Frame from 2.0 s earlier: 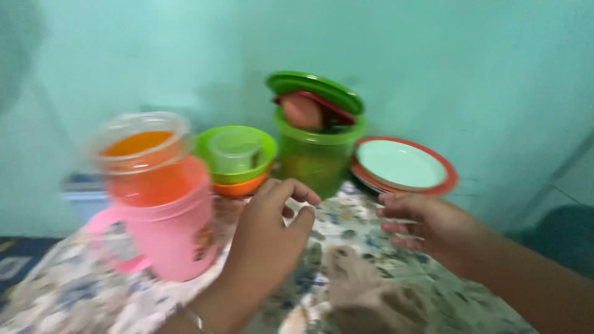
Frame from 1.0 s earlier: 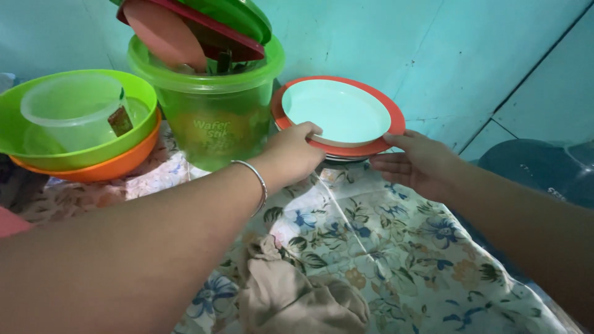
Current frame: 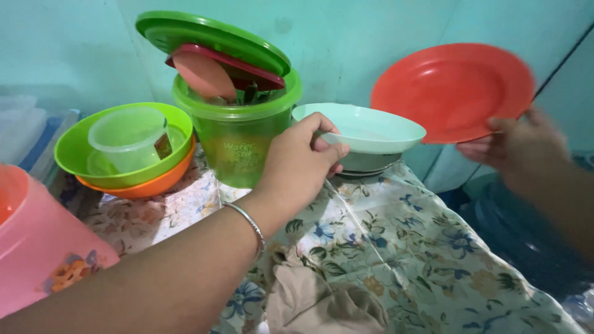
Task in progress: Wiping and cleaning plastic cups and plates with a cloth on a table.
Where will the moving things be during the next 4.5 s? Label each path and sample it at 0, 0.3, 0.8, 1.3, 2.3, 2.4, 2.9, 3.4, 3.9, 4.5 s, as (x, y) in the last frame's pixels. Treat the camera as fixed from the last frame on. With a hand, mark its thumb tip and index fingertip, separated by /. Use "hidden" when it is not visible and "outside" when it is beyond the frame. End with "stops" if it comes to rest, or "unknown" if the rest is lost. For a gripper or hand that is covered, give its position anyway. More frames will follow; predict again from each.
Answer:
red plastic plate: (452, 94) (505, 88) (432, 120) (403, 229) hidden hidden outside hidden hidden hidden
mint green shallow dish: (359, 128) (361, 141) (339, 135) hidden hidden hidden (352, 163) stops
left hand: (346, 149)/(338, 140) (349, 161)/(342, 153) (346, 164)/(344, 146) (257, 182)/(270, 171) outside/(42, 298) outside/(38, 301) outside/(29, 276) unknown
right hand: (492, 121)/(511, 106) (564, 120)/(572, 109) (500, 159)/(492, 152) (482, 222)/(475, 199) (440, 314)/(470, 184) (438, 312)/(471, 183) (458, 229)/(442, 221) (450, 210)/(415, 248) (467, 266)/(416, 256) (498, 284)/(445, 225)

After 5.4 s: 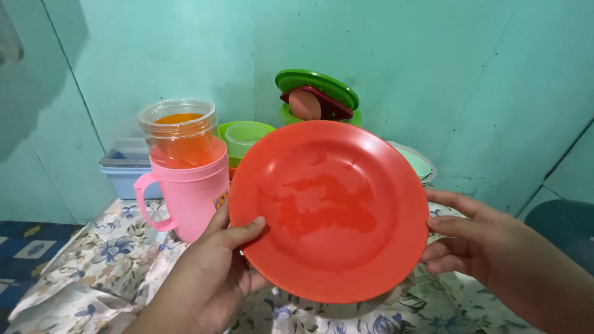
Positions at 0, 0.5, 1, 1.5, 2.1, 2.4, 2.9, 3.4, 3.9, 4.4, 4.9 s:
red plastic plate: (329, 211) (295, 234) (279, 243) (308, 252) (308, 252) (313, 255) (313, 252) (314, 264) (312, 259) (311, 255) (313, 253)
beige cloth: (390, 272) (395, 268) (382, 222) (333, 252) (272, 254) (283, 235) (274, 237) (299, 242) (317, 268) (283, 279) (298, 226)
left hand: (257, 219)/(251, 190) (223, 232)/(228, 215) (217, 241)/(219, 223) (262, 245)/(264, 229) (244, 251)/(258, 246) (248, 255)/(264, 249) (248, 252)/(260, 245) (247, 248)/(256, 246) (243, 251)/(257, 242) stops
right hand: (436, 216)/(428, 204) (376, 295)/(364, 249) (376, 233)/(382, 222) (355, 252)/(351, 236) (268, 272)/(270, 248) (281, 246)/(281, 231) (278, 244)/(276, 225) (309, 254)/(303, 235) (324, 281)/(327, 277) (285, 273)/(277, 264) (311, 232)/(303, 219)

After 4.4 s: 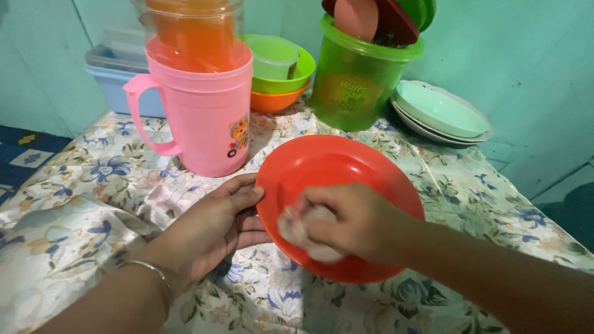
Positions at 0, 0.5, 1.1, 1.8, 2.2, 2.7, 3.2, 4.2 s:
red plastic plate: (340, 208) (343, 206) (335, 203) (335, 202) (337, 201) (341, 199) stops
beige cloth: (310, 232) (331, 171) (345, 231) (355, 203) (295, 202) (340, 169) (290, 197) (285, 190)
left hand: (262, 185)/(274, 183) (264, 189)/(275, 183) (257, 189)/(272, 180) (259, 188)/(273, 179) (261, 186)/(277, 177) (260, 183)/(274, 171) stops
right hand: (310, 224)/(300, 212) (339, 181)/(333, 165) (359, 227)/(362, 222) (364, 229)/(360, 220) (301, 199)/(293, 192) (343, 173)/(343, 170) (296, 205)/(281, 191) (292, 193)/(278, 168)

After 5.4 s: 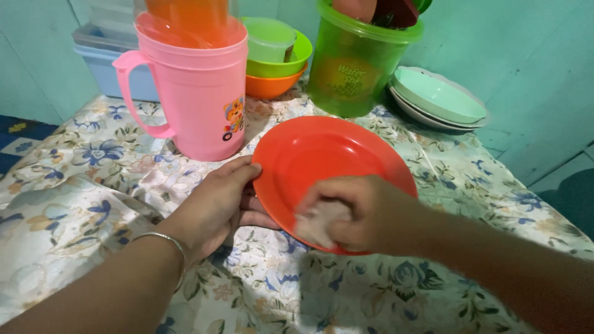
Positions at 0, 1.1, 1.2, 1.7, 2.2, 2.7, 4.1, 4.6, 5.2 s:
beige cloth: (321, 224) (395, 193) (387, 169) (375, 199) (344, 131) (360, 210) (314, 142) (302, 137) (384, 183)
left hand: (256, 166)/(276, 167) (255, 167)/(277, 167) (255, 165)/(278, 166) (255, 164)/(278, 165) (260, 165)/(279, 167) (257, 164)/(278, 166) (262, 176)/(276, 154) (263, 177)/(278, 152) (261, 171)/(279, 155)
right hand: (339, 228)/(311, 212) (395, 200)/(387, 204) (389, 172)/(384, 175) (380, 207)/(379, 211) (349, 149)/(336, 135) (360, 212)/(357, 207) (309, 126)/(323, 112) (308, 134)/(306, 109) (388, 195)/(386, 183)

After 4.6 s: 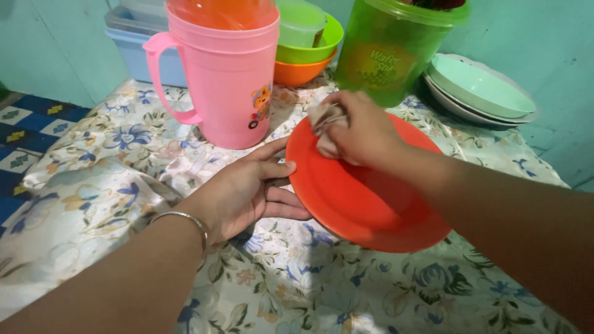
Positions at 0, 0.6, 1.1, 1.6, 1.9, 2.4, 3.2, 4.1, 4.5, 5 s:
red plastic plate: (370, 181) (371, 177) (371, 179) (369, 175) (370, 177) (369, 176) (368, 176) (375, 178) (376, 176) (369, 167)
beige cloth: (328, 127) (415, 177) (328, 127) (379, 209) (325, 164) (412, 205) (370, 157) (381, 153) (343, 199) (375, 148)
right hand: (335, 124)/(333, 97) (419, 190)/(417, 177) (334, 134)/(325, 112) (374, 209)/(384, 198) (330, 164)/(323, 157) (404, 193)/(416, 191) (374, 165)/(373, 139) (393, 156)/(389, 140) (341, 206)/(342, 192) (388, 155)/(387, 137)

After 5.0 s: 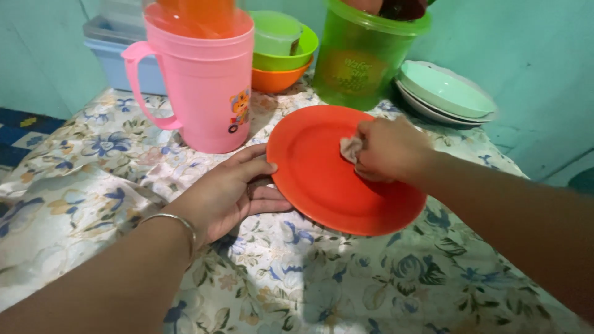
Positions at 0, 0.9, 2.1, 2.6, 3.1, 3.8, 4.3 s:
red plastic plate: (347, 170) (347, 172) (351, 172) (349, 168) (346, 172) (347, 173) (350, 187)
beige cloth: (354, 151) (358, 165) (289, 160) (306, 189) (344, 215) (389, 161) (374, 206)
left hand: (272, 162)/(286, 150) (269, 165)/(285, 151) (247, 126)/(287, 152) (275, 159)/(286, 153) (276, 163)/(283, 154) (274, 158)/(283, 153) (276, 156)/(285, 155)
right hand: (365, 158)/(365, 141) (372, 160)/(368, 152) (294, 160)/(292, 144) (307, 197)/(307, 188) (345, 212)/(340, 211) (398, 173)/(381, 157) (382, 223)/(371, 220)

